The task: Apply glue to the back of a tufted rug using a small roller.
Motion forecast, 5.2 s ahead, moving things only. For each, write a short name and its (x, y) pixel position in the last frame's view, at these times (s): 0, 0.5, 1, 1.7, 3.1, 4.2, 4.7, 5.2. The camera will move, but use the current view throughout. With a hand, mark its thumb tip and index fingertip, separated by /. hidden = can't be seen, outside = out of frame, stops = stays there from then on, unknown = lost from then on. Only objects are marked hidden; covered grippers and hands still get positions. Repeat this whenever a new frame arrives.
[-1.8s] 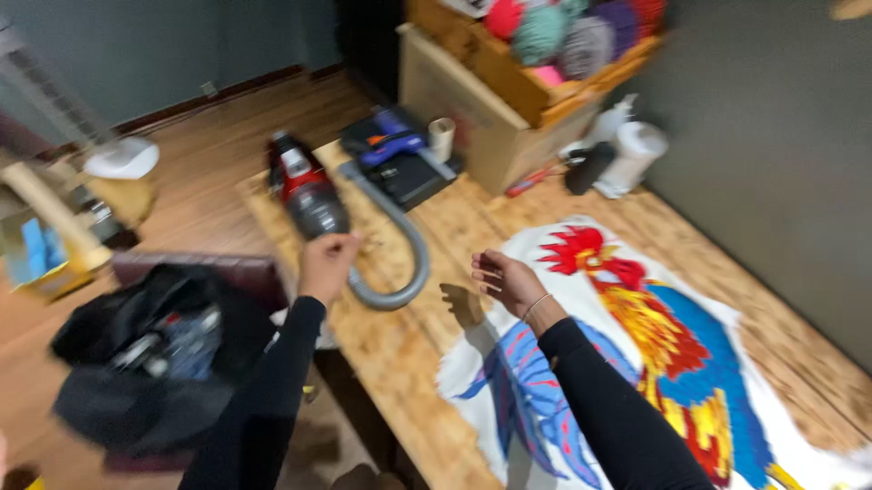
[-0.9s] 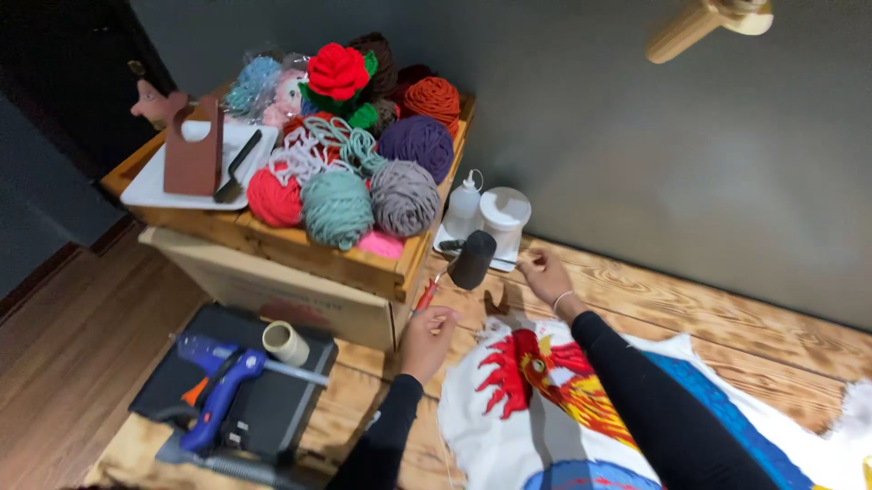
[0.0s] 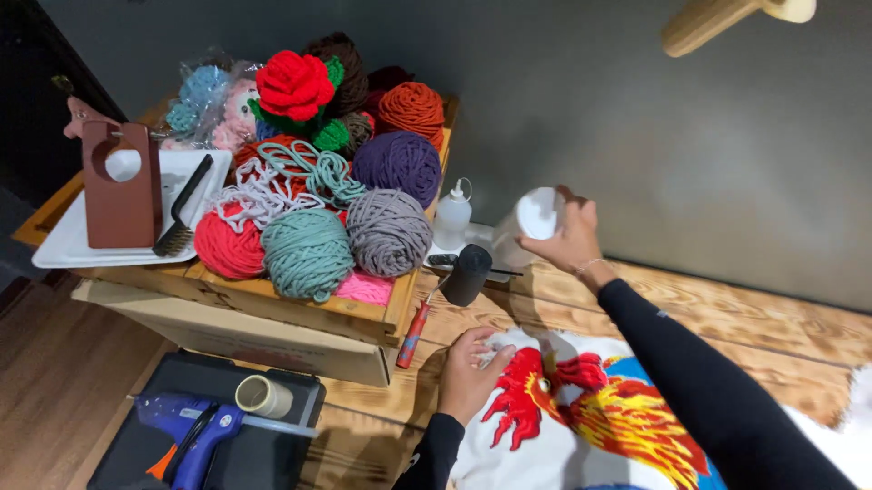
white plastic glue jar: (522, 237) (640, 482) outside outside outside outside outside outside
round white jar lid: (541, 212) (682, 470) outside outside outside outside outside outside
left hand: (511, 353)/(493, 333) outside/(592, 416) outside outside outside outside outside outside
right hand: (517, 239)/(559, 186) (635, 480)/(675, 398) outside outside/(700, 485) outside outside outside outside

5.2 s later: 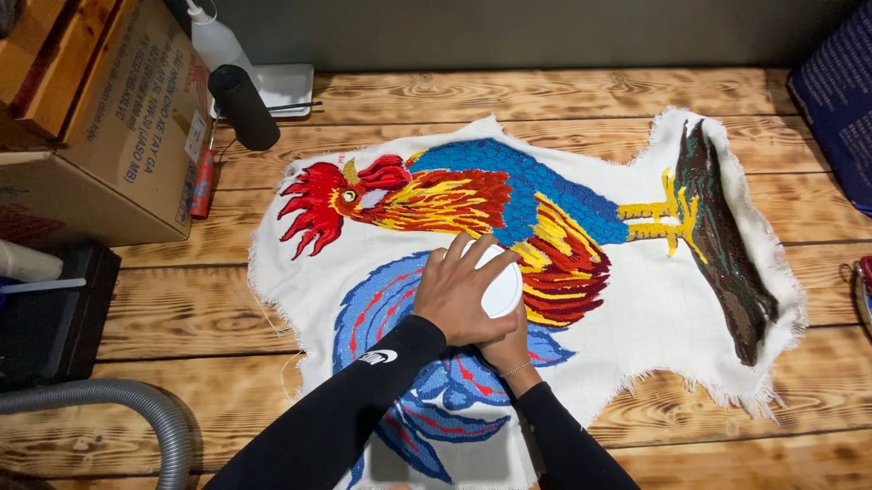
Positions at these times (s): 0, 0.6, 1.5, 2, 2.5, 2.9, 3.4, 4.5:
white plastic glue jar: (493, 299) (482, 301) (483, 298) (479, 306) (474, 289) (469, 286) (476, 292) (472, 307)
round white jar lid: (492, 282) (481, 284) (480, 283) (478, 282) (471, 270) (465, 268) (474, 273) (471, 288)
left hand: (510, 323)/(512, 253) (482, 333)/(514, 260) (493, 330)/(500, 253) (479, 340)/(506, 251) (479, 319)/(502, 245) (482, 309)/(481, 237) (502, 322)/(475, 231) (464, 341)/(479, 253)
right hand: (461, 317)/(494, 274) (443, 331)/(486, 273) (450, 324)/(477, 284) (441, 332)/(488, 264) (449, 325)/(479, 253) (435, 323)/(475, 255) (438, 312)/(492, 265) (428, 335)/(482, 270)

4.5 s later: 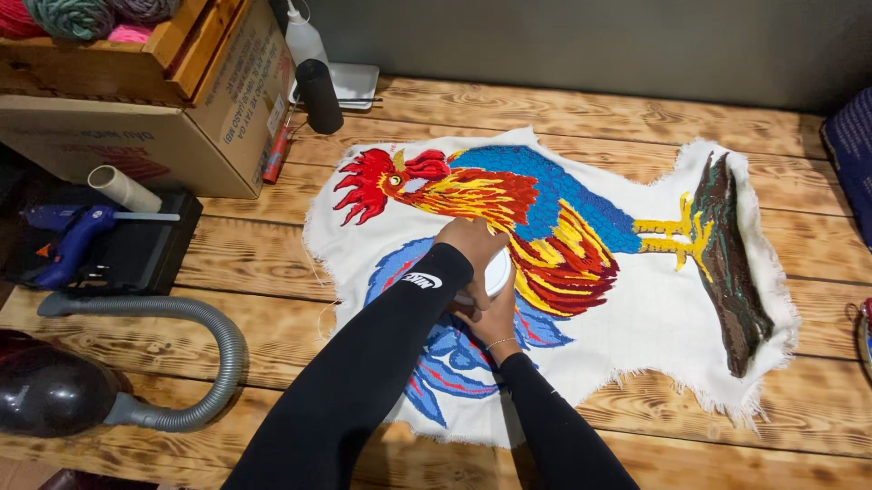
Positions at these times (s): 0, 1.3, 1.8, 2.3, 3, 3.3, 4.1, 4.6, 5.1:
left hand: (475, 311)/(500, 239) (493, 299)/(499, 228) (504, 292)/(488, 227) (510, 274)/(471, 220) (509, 289)/(491, 222) (520, 272)/(476, 218) (504, 292)/(503, 235) (485, 312)/(501, 233) (497, 290)/(506, 231)
right hand: (445, 304)/(500, 255) (451, 295)/(497, 253) (451, 288)/(494, 257) (461, 284)/(485, 261) (452, 287)/(498, 259) (479, 288)/(491, 267) (453, 291)/(496, 259) (446, 302)/(502, 251) (454, 301)/(492, 253)

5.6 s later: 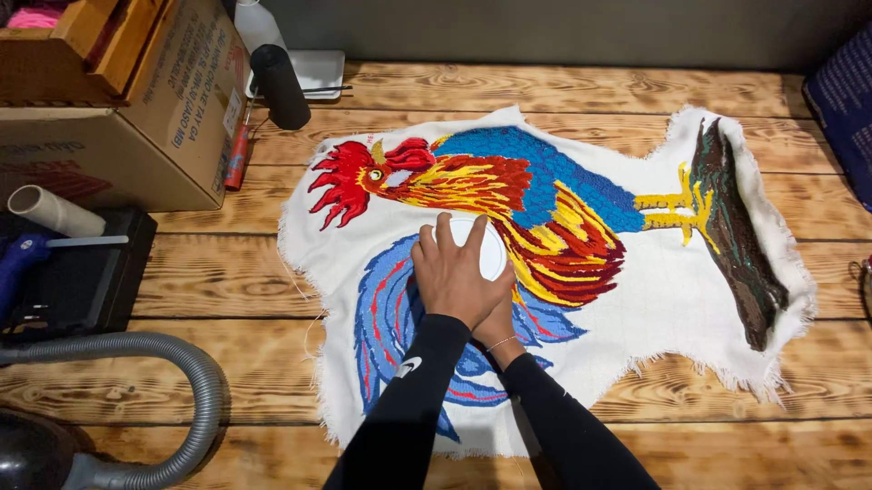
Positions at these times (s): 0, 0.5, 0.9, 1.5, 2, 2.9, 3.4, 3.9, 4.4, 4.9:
white plastic glue jar: (481, 269) (469, 287) (474, 277) (454, 287) (449, 287) (444, 287) (456, 251) (463, 245) (473, 239) (463, 258)
round white jar lid: (477, 249) (467, 264) (470, 259) (461, 263) (457, 269) (443, 260) (462, 231) (469, 226) (479, 221) (467, 235)
left hand: (508, 267)/(480, 215) (464, 318)/(491, 228) (491, 301)/(484, 228) (483, 324)/(430, 234) (477, 312)/(428, 237) (455, 298)/(425, 230) (486, 283)/(443, 211) (491, 279)/(453, 211) (499, 277)/(461, 204) (486, 286)/(453, 217)
right hand: (447, 294)/(477, 254) (426, 314)/(480, 252) (427, 308)/(480, 256) (470, 211)/(482, 233) (435, 222)/(469, 233) (411, 309)/(420, 228) (434, 260)/(456, 198) (452, 262)/(454, 198) (457, 250)/(471, 190) (464, 277)/(434, 210)

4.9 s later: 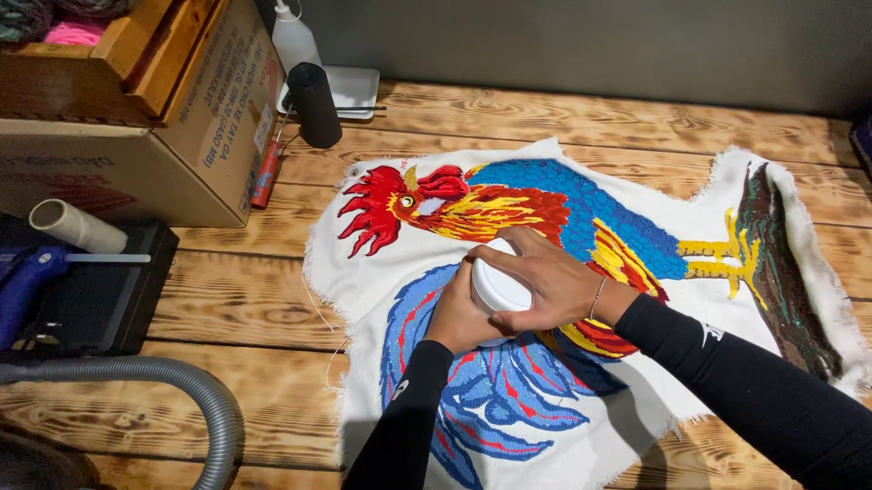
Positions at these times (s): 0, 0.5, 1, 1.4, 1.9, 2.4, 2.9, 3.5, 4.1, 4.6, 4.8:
white plastic glue jar: (496, 298) (502, 291) (503, 287) (517, 283) (508, 302) (510, 289) (501, 314) (514, 295) (507, 301) stops
round white jar lid: (505, 278) (510, 272) (512, 269) (526, 264) (519, 284) (520, 269) (517, 299) (580, 239) (539, 259) (310, 291) (274, 306)
left hand: (520, 330)/(486, 254) (532, 325)/(484, 250) (543, 317)/(483, 250) (551, 317)/(500, 248) (533, 332)/(493, 257) (542, 324)/(490, 246) (522, 340)/(497, 273) (532, 344)/(488, 253) (459, 285)/(453, 257) (271, 303)/(289, 298) (265, 261)/(254, 254)
right hand: (500, 322)/(472, 249) (487, 312)/(503, 236) (490, 308)/(502, 231) (506, 302)/(517, 229) (527, 331)/(486, 256) (502, 310)/(503, 237) (543, 351)/(469, 297) (602, 236)/(558, 185) (593, 226)/(531, 215) (389, 238)/(384, 244) (369, 225)/(359, 232)

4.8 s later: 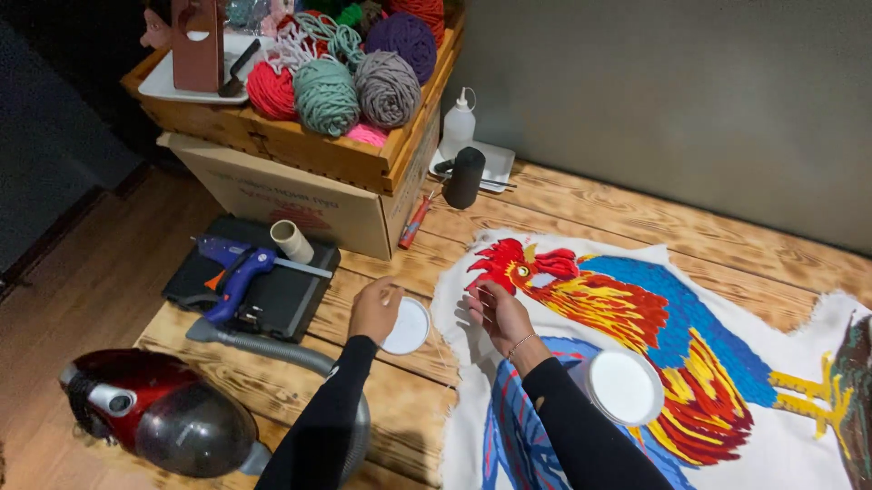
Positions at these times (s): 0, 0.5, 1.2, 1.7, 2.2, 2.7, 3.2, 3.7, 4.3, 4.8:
white plastic glue jar: (619, 388) (619, 388) (619, 388) (619, 388) (590, 387) stops
small roller with red handle: (420, 210) (427, 194) (442, 217) (567, 261) (736, 412) (688, 440) (723, 418) (705, 361) (622, 277) (627, 262)
left hand: (401, 289)/(391, 280) (429, 211)/(423, 192) (450, 217)/(439, 202) (541, 300)/(534, 249) (555, 414)/(550, 348) (564, 438)/(535, 364) (531, 425)/(509, 372) (520, 298)/(509, 267) (584, 327)/(567, 264) (564, 346)/(562, 308)
right hand: (490, 282)/(479, 285) (488, 263)/(477, 264) (480, 239)/(469, 244) (559, 272)/(545, 289) (725, 431)/(724, 443) (685, 469)/(686, 468) (694, 425)/(694, 439) (690, 372)/(699, 369) (615, 294)/(626, 275) (621, 276)/(640, 261)

